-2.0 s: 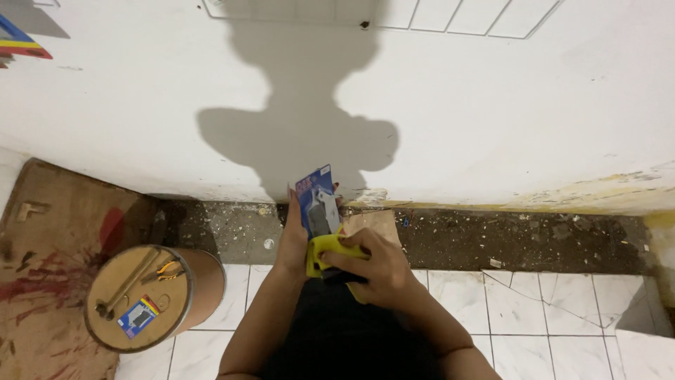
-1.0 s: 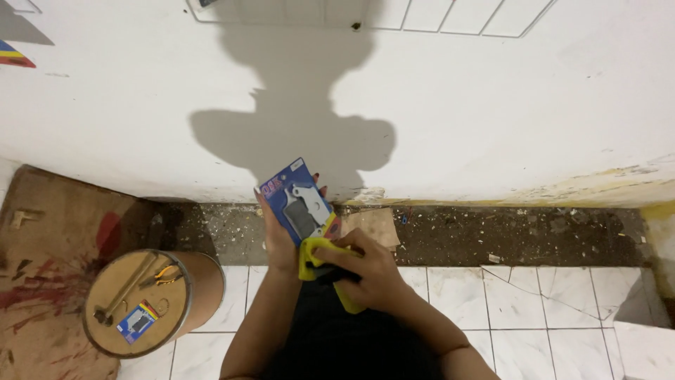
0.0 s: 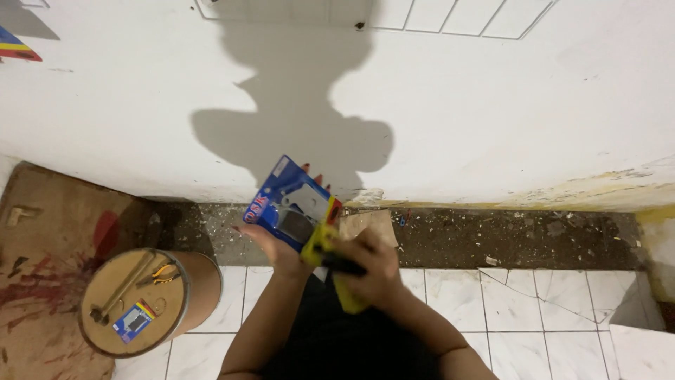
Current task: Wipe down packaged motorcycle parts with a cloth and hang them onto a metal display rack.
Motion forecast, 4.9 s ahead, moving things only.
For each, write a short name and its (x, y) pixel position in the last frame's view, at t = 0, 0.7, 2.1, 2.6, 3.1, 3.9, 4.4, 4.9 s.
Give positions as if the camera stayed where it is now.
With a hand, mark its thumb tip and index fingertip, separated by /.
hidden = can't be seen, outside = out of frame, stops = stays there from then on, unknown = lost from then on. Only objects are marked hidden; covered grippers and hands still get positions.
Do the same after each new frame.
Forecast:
yellow and black cloth: (333, 262) (329, 265) (332, 250) (333, 241) (346, 229) (363, 240) (366, 235) (358, 235)
blue OSK brake pad package: (293, 206) (307, 211) (308, 203) (317, 200) (317, 209) (312, 214) (314, 213) (331, 218)
left hand: (230, 233)/(279, 171) (252, 217)/(296, 175) (293, 217)/(316, 222) (324, 244)/(314, 222) (301, 222)/(327, 222) (282, 211)/(300, 222) (304, 243)/(297, 219) (318, 227)/(333, 234)
right hand: (334, 266)/(330, 240) (333, 271)/(333, 242) (335, 252)/(332, 228) (339, 246)/(333, 219) (346, 226)/(343, 203) (357, 232)/(355, 208) (362, 225)/(361, 203) (352, 230)/(351, 205)

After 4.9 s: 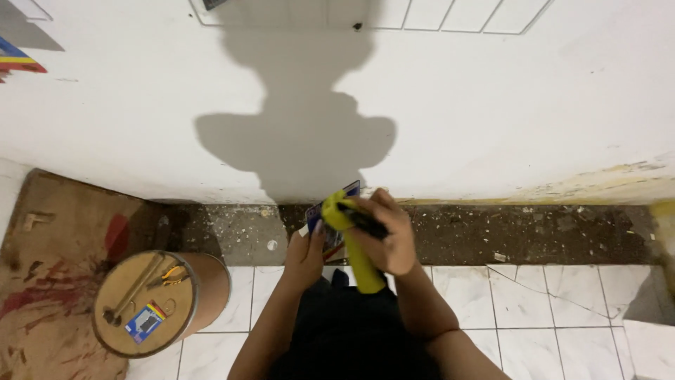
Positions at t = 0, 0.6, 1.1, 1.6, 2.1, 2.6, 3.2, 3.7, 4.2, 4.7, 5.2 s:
yellow and black cloth: (354, 234) (339, 241) (347, 217) (325, 240) (333, 225) (307, 242) (325, 213) (347, 205) (333, 213) (324, 226) (326, 228)
blue OSK brake pad package: (328, 218) (316, 213) (316, 222) (293, 202) (306, 194) (300, 186) (307, 192) (310, 177) (295, 175) (296, 178) (303, 173)
left hand: (315, 227)/(331, 234) (313, 229)/(329, 223) (316, 237)/(325, 223) (275, 227)/(298, 222) (278, 211)/(314, 215) (274, 195)/(303, 198) (302, 216)/(299, 196) (313, 195)/(315, 178) (267, 189)/(298, 170) (274, 195)/(294, 177) (299, 198)/(299, 178)
right hand: (348, 229)/(346, 204) (341, 237)/(341, 210) (346, 220)/(347, 194) (329, 246)/(322, 222) (340, 223)/(340, 203) (310, 249)/(313, 217) (322, 217)/(332, 190) (345, 204)/(349, 177) (333, 210)/(330, 185) (325, 223)/(324, 196) (331, 227)/(322, 203)

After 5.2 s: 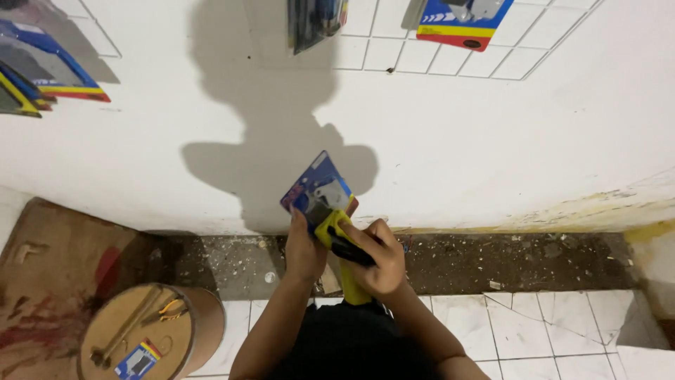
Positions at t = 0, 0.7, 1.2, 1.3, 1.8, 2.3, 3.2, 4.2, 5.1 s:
yellow and black cloth: (344, 245) (349, 231) (353, 232) (338, 248) (327, 254) (354, 238) (436, 115) (460, 204) (457, 214)
blue OSK brake pad package: (319, 195) (313, 207) (319, 209) (307, 199) (289, 195) (321, 178) (317, 193) (330, 188) (342, 172)
blue OSK brake pad package: (462, 18) (462, 18) (462, 18) (462, 18) (462, 18) (462, 18) outside (523, 91) (514, 111)
left hand: (315, 219)/(314, 200) (290, 215)/(309, 197) (305, 220)/(315, 203) (312, 221)/(309, 204) (264, 209)/(284, 191) (292, 185)/(316, 171) (288, 192)/(300, 174) (321, 188)/(321, 180) (336, 173)/(336, 170)
right hand: (347, 245)/(342, 221) (353, 229)/(351, 204) (354, 229)/(354, 207) (342, 244)/(338, 222) (326, 249)/(327, 227) (355, 238)/(362, 214) (434, 56)/(417, 60) (465, 158)/(458, 147) (466, 171)/(459, 160)

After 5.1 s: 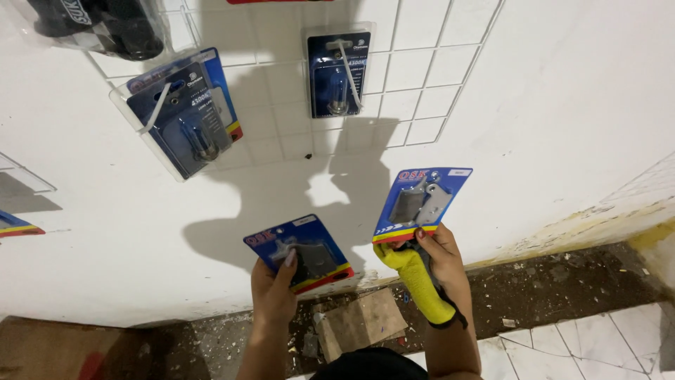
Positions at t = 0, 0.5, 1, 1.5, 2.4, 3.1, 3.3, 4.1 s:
yellow and black cloth: (419, 281) (431, 284) (432, 280) (429, 280) (430, 292) (445, 282) (454, 280) (462, 271)
blue OSK brake pad package: (298, 254) (350, 171) (353, 156) (348, 136) (354, 170) outside outside outside
blue OSK brake pad package: (421, 204) (440, 207) (436, 203) (428, 206) (428, 214) (449, 203) (456, 202) (454, 197)
left hand: (291, 257)/(292, 252) (347, 177)/(348, 178) (351, 151)/(353, 149) (348, 132)/(350, 133) (346, 192)/(345, 191) outside outside outside
right hand: (419, 234)/(410, 224) (437, 238)/(429, 232) (436, 236)/(424, 225) (433, 237)/(418, 226) (429, 246)/(418, 237) (449, 237)/(440, 224) (455, 235)/(444, 222) (457, 228)/(443, 218)

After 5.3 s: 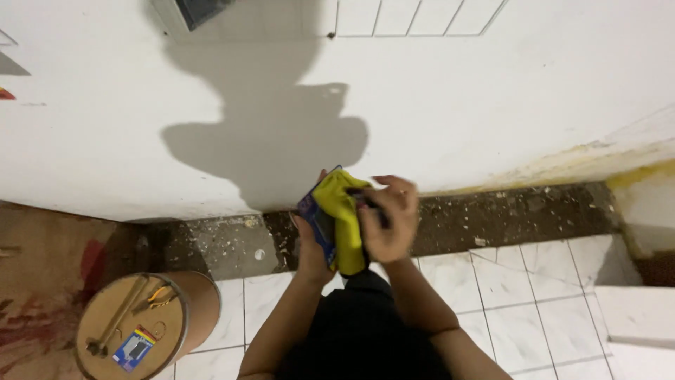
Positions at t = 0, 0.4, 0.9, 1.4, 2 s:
yellow and black cloth: (346, 213) (303, 241) (312, 229) (318, 227) (310, 231)
blue OSK brake pad package: (315, 214) (293, 196) (335, 194) (307, 229) (281, 230)
left hand: (282, 204)/(325, 182) (260, 197)/(297, 161) (283, 220)/(319, 213) (289, 237)/(310, 208) (262, 237)/(289, 193)
right hand: (361, 200)/(367, 186) (305, 237)/(299, 225) (320, 247)/(306, 228) (323, 239)/(311, 219) (305, 240)/(297, 222)

